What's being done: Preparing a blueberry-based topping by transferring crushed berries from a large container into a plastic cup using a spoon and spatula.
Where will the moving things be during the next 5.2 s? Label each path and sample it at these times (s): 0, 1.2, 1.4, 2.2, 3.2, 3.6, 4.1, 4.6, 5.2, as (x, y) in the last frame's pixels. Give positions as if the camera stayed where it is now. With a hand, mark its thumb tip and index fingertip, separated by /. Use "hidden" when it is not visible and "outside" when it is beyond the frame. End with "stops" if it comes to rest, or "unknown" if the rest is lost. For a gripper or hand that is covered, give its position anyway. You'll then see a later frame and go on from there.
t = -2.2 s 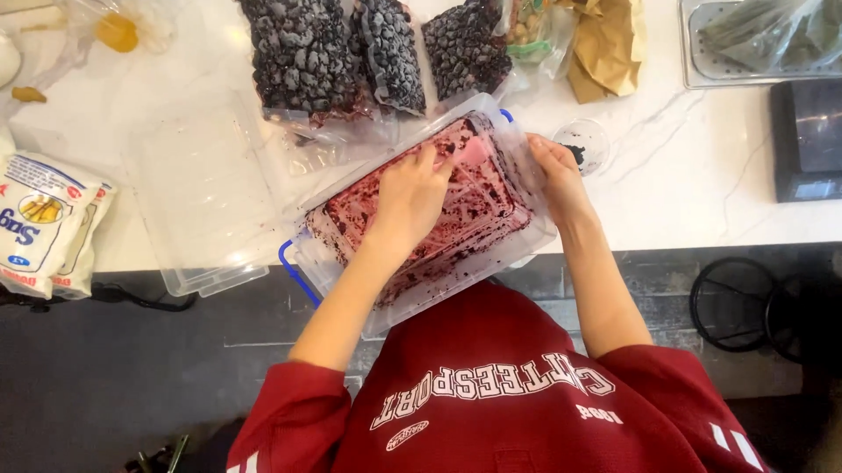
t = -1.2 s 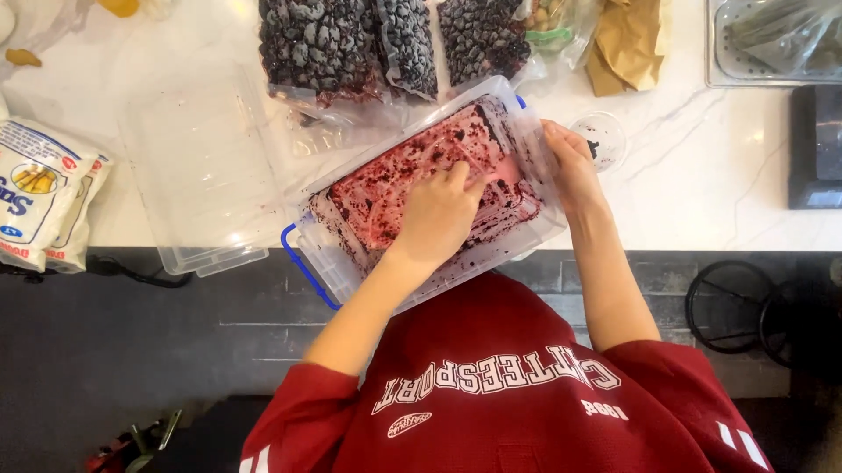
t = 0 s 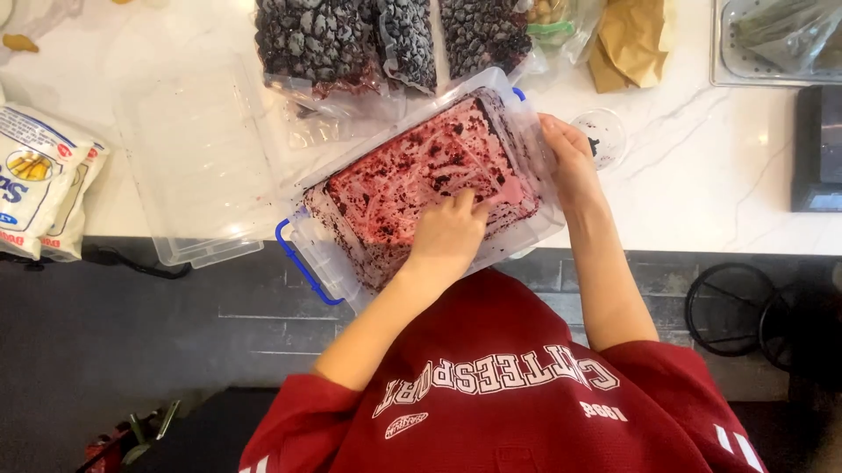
pink plastic spoon: (495, 198) (471, 125) (467, 112) hidden hidden hidden (522, 188) (531, 196) (497, 203)
left hand: (475, 220)/(480, 204) (467, 121)/(465, 125) (467, 138)/(460, 144) (477, 133)/(477, 137) (496, 171)/(491, 175) (496, 183)/(494, 189) (514, 219)/(505, 215) (515, 234)/(506, 228) (473, 240)/(470, 222)

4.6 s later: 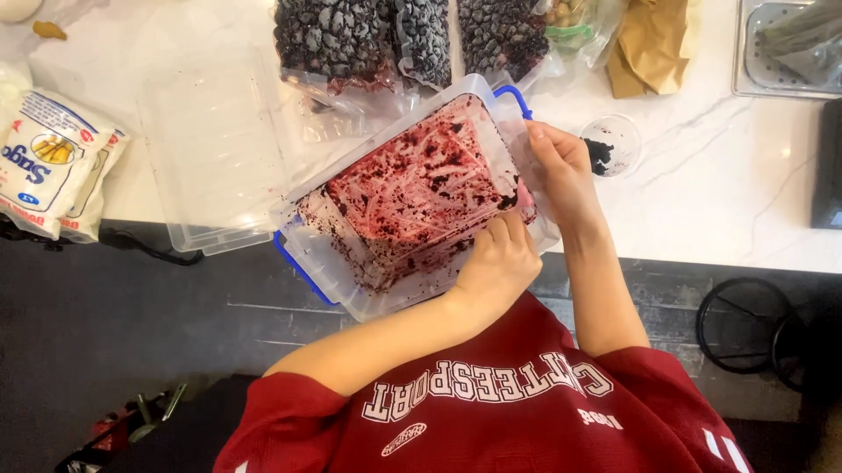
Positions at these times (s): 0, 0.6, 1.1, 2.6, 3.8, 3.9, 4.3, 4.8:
clear plastic container with blue handles: (417, 197) (412, 194) (407, 191) (411, 175) stops
pink plastic spoon: (522, 208) (489, 212) (498, 231) (414, 251) (451, 217) (465, 207) (469, 188) (480, 186)
left hand: (504, 244)/(496, 238) (463, 248)/(461, 230) (462, 287)/(467, 253) (390, 305)/(395, 268) (424, 267)/(421, 236) (445, 256)/(440, 226) (457, 230)/(451, 228) (465, 226)/(465, 229)
right hand: (534, 131)/(509, 129) (532, 127)/(508, 123) (530, 125)/(505, 121) (563, 127)/(537, 116) (549, 130)/(525, 119) stops

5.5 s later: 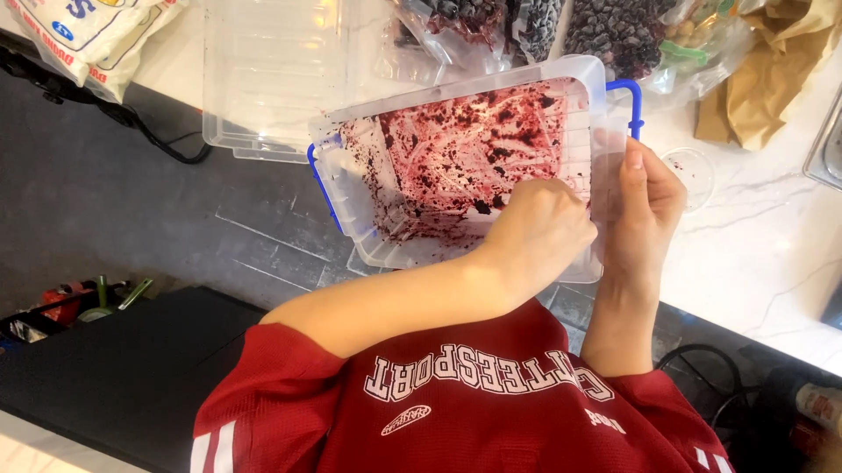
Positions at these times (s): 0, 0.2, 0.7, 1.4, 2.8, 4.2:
pink plastic spoon: (543, 187) (544, 184) (548, 174) hidden hidden (466, 152)
left hand: (552, 234)/(546, 238) (516, 236)/(512, 237) (524, 218)/(520, 219) (518, 204)/(515, 205) (494, 184)/(488, 190) (457, 198)/(448, 199)
right hand: (632, 153)/(606, 137) (635, 150)/(609, 135) (633, 147)/(603, 137) (636, 144)/(606, 136) (635, 155)/(607, 141) (648, 162)/(624, 135)

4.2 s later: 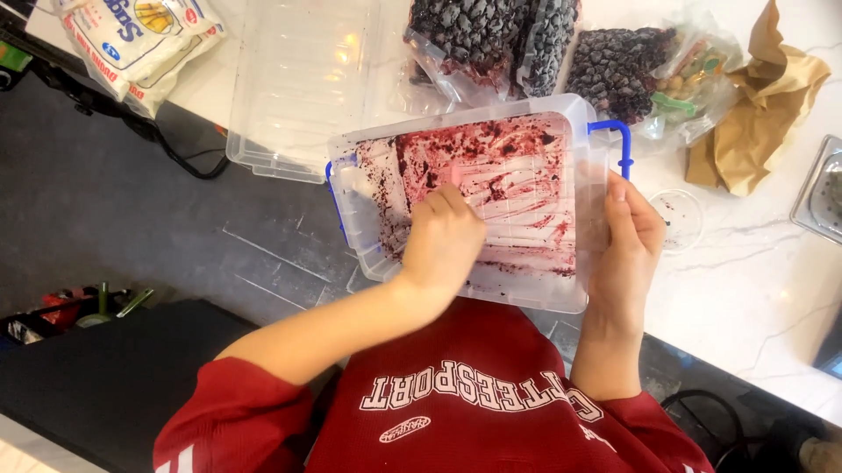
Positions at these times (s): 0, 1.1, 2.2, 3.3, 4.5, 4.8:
pink plastic spoon: (455, 181) (478, 169) (384, 211) (396, 212) (383, 215) (358, 195)
left hand: (448, 223)/(440, 224) (472, 215)/(462, 210) (368, 241)/(365, 236) (374, 251)/(372, 237) (355, 254)/(356, 228) (341, 239)/(339, 213)

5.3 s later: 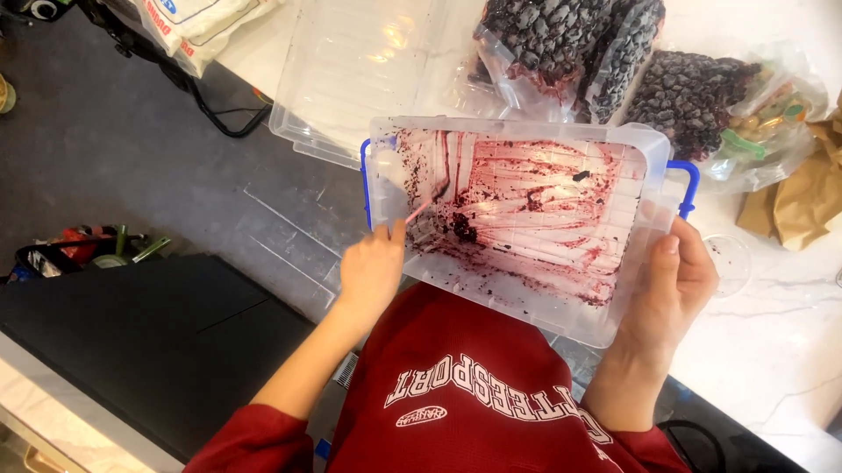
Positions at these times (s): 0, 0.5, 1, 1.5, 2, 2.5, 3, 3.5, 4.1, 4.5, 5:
clear plastic container with blue handles: (513, 221) (510, 214) (510, 207) (511, 207) (509, 204) (517, 197) (519, 193) (527, 183) (529, 176) (536, 177) (536, 179)
pink plastic spoon: (420, 210) (406, 159) (420, 174) (434, 201) (469, 218) (510, 237) (464, 227) (451, 207) (532, 169) (528, 175) (521, 181)
left hand: (390, 245)/(392, 229) (374, 188)/(378, 171) (388, 197)/(389, 186) (410, 205)/(408, 198) (457, 233)/(452, 226) (469, 268)/(470, 247) (437, 259)/(438, 243) (426, 238)/(429, 225) (501, 208)/(499, 198) (498, 215)/(498, 193) (484, 218)/(492, 192)
right hand: (672, 241)/(658, 214) (671, 239)/(653, 214) (670, 233)/(650, 213) (670, 231)/(653, 209) (666, 227)/(651, 202) (675, 220)/(663, 193) (677, 217)/(664, 188) (682, 213)/(668, 186) (672, 212)/(662, 186) (681, 212)/(668, 183) (705, 208)/(689, 184)

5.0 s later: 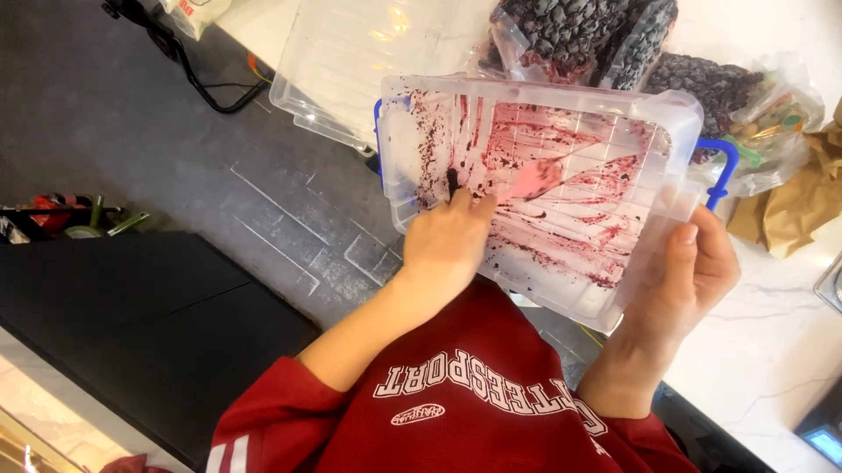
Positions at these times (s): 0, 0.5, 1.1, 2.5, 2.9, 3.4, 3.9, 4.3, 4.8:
clear plastic container with blue handles: (530, 189) (531, 184) (518, 190) (523, 193) (521, 190) (525, 187) (515, 192) (525, 189) (513, 183)
pink plastic spoon: (513, 191) (505, 215) (484, 214) (424, 196) (421, 165) (424, 190) (424, 204) (430, 215) (418, 194)
left hand: (474, 224)/(484, 200) (465, 250)/(468, 230) (437, 239)/(460, 218) (403, 208)/(397, 207) (389, 201)/(391, 183) (394, 220)/(397, 202) (400, 215)/(398, 220) (400, 226)/(407, 239) (379, 220)/(390, 201)
right hand: (691, 229)/(674, 205) (689, 226)/(673, 201) (658, 233)/(647, 209) (667, 238)/(654, 208) (655, 235)/(646, 210) (650, 247)/(643, 220) (597, 283)/(601, 256) (632, 264)/(630, 238) (637, 245)/(630, 217)

